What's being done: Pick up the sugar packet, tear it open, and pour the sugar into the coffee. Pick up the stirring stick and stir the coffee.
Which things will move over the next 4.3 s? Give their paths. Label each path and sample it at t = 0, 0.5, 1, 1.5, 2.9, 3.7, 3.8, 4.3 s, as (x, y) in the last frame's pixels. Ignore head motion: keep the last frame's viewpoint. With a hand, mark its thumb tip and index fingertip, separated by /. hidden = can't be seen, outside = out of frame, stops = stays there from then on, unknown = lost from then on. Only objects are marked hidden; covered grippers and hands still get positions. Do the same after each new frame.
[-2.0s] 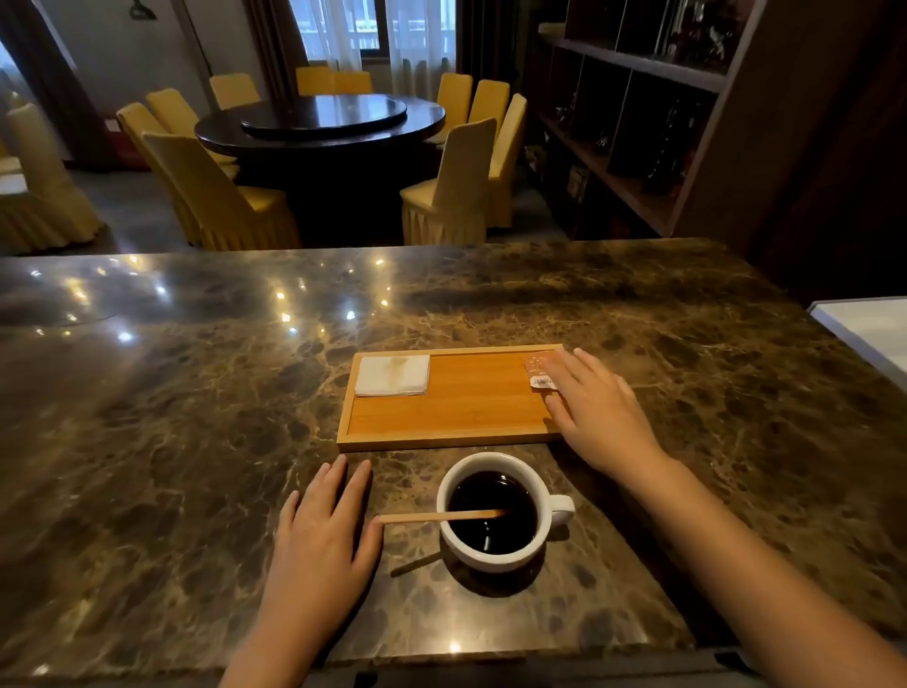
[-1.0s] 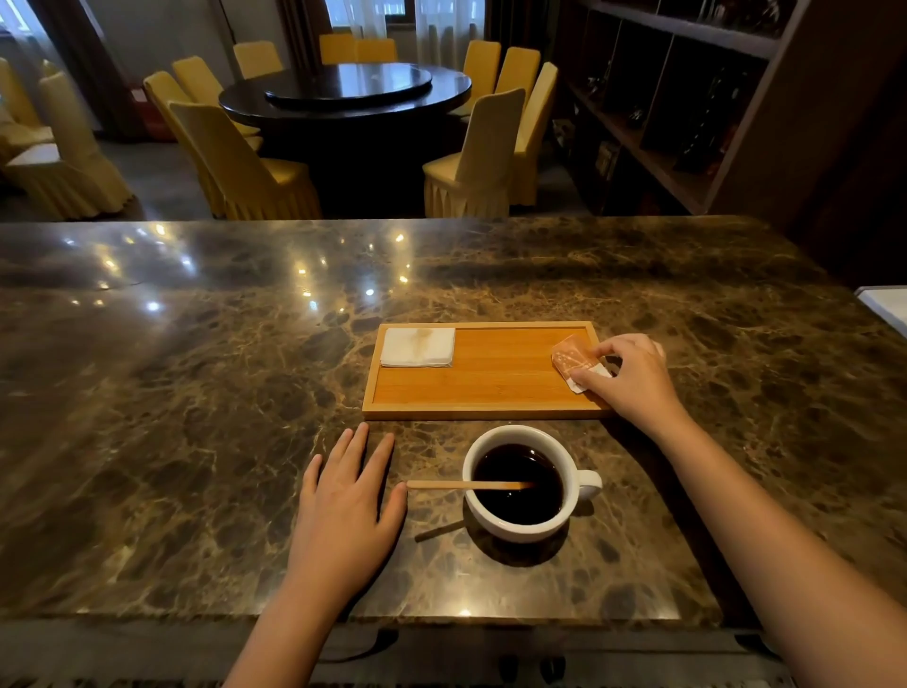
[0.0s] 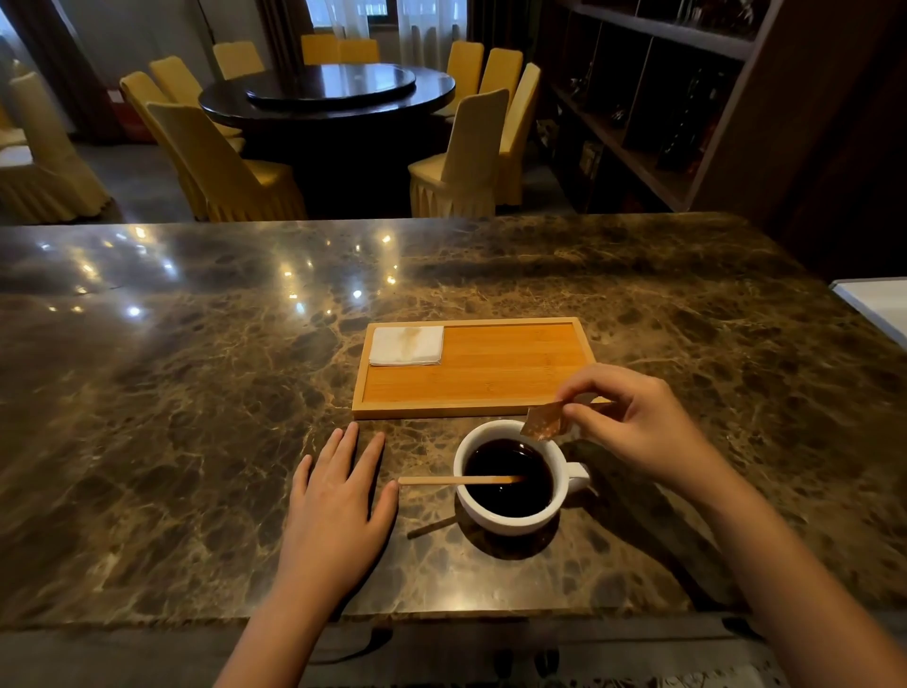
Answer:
orange and white sugar packet: (544, 421) (542, 432) (572, 392) (573, 340) hidden (562, 348) stops
wooden stirring stick: (456, 479) (456, 479) (456, 479) (456, 479) (456, 479) (527, 435) (555, 428) (544, 466)
right hand: (563, 411)/(552, 403) (557, 419)/(542, 410) (587, 387)/(580, 381) (587, 345)/(584, 339) (510, 383)/(498, 356) (523, 426)/(510, 409) (561, 417)/(552, 403) (560, 458)/(550, 454)

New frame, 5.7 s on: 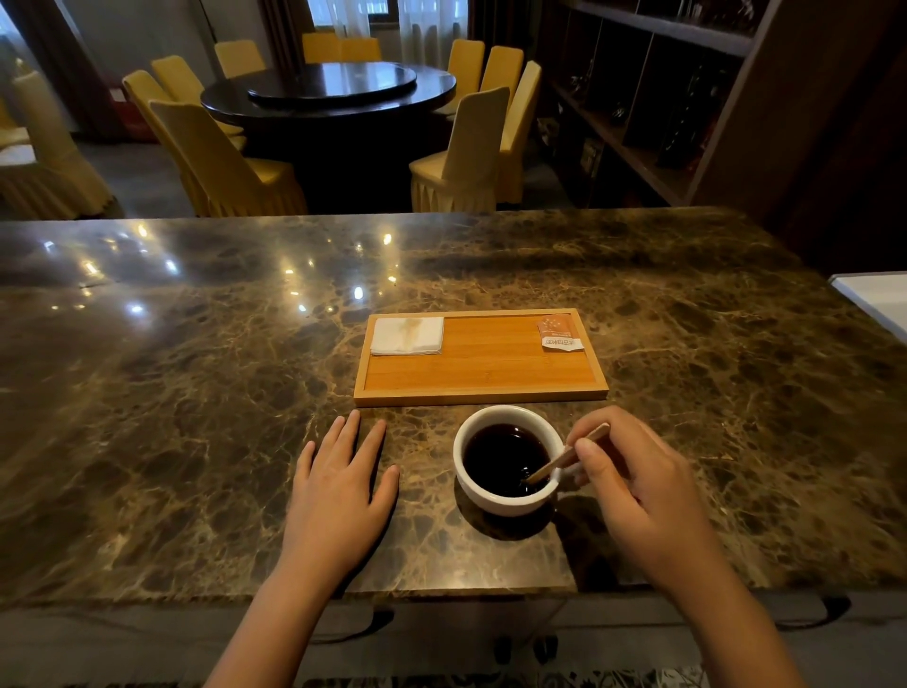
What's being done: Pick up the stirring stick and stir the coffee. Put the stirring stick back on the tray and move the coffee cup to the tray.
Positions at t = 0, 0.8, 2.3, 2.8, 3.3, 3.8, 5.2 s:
wooden stirring stick: (567, 455) (580, 445) (607, 409) (600, 343) (404, 322) (406, 343) (406, 365)
right hand: (581, 442)/(564, 451) (594, 433)/(577, 441) (641, 373)/(621, 384) (620, 302)/(598, 290) (416, 340)/(391, 324) (418, 380)/(399, 368) (563, 455)/(547, 452)

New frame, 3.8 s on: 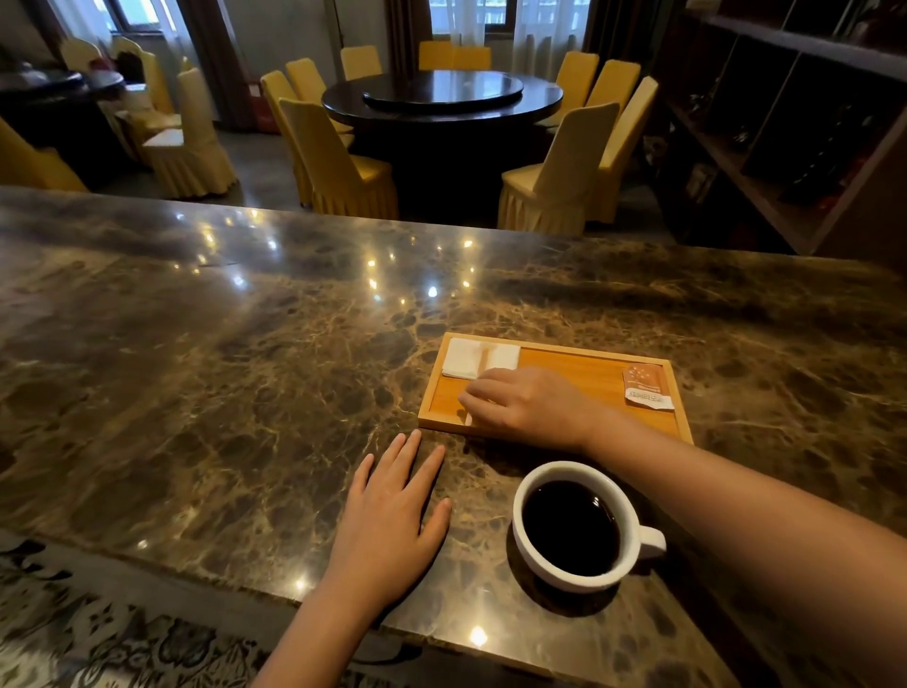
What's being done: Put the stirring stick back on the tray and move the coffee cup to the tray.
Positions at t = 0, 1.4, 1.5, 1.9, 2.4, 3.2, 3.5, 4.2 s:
wooden stirring stick: (479, 372) (476, 396) stops
white coffee cup: (577, 526) (577, 526) (574, 529) (574, 529) (610, 442) (582, 385) (584, 384) (578, 373)
right hand: (485, 412)/(468, 396) (639, 538)/(619, 528) (638, 538)/(624, 557) (641, 534)/(636, 570) (679, 428)/(662, 451) (641, 377)/(622, 397) (643, 377)/(622, 393) (639, 363)/(620, 369)

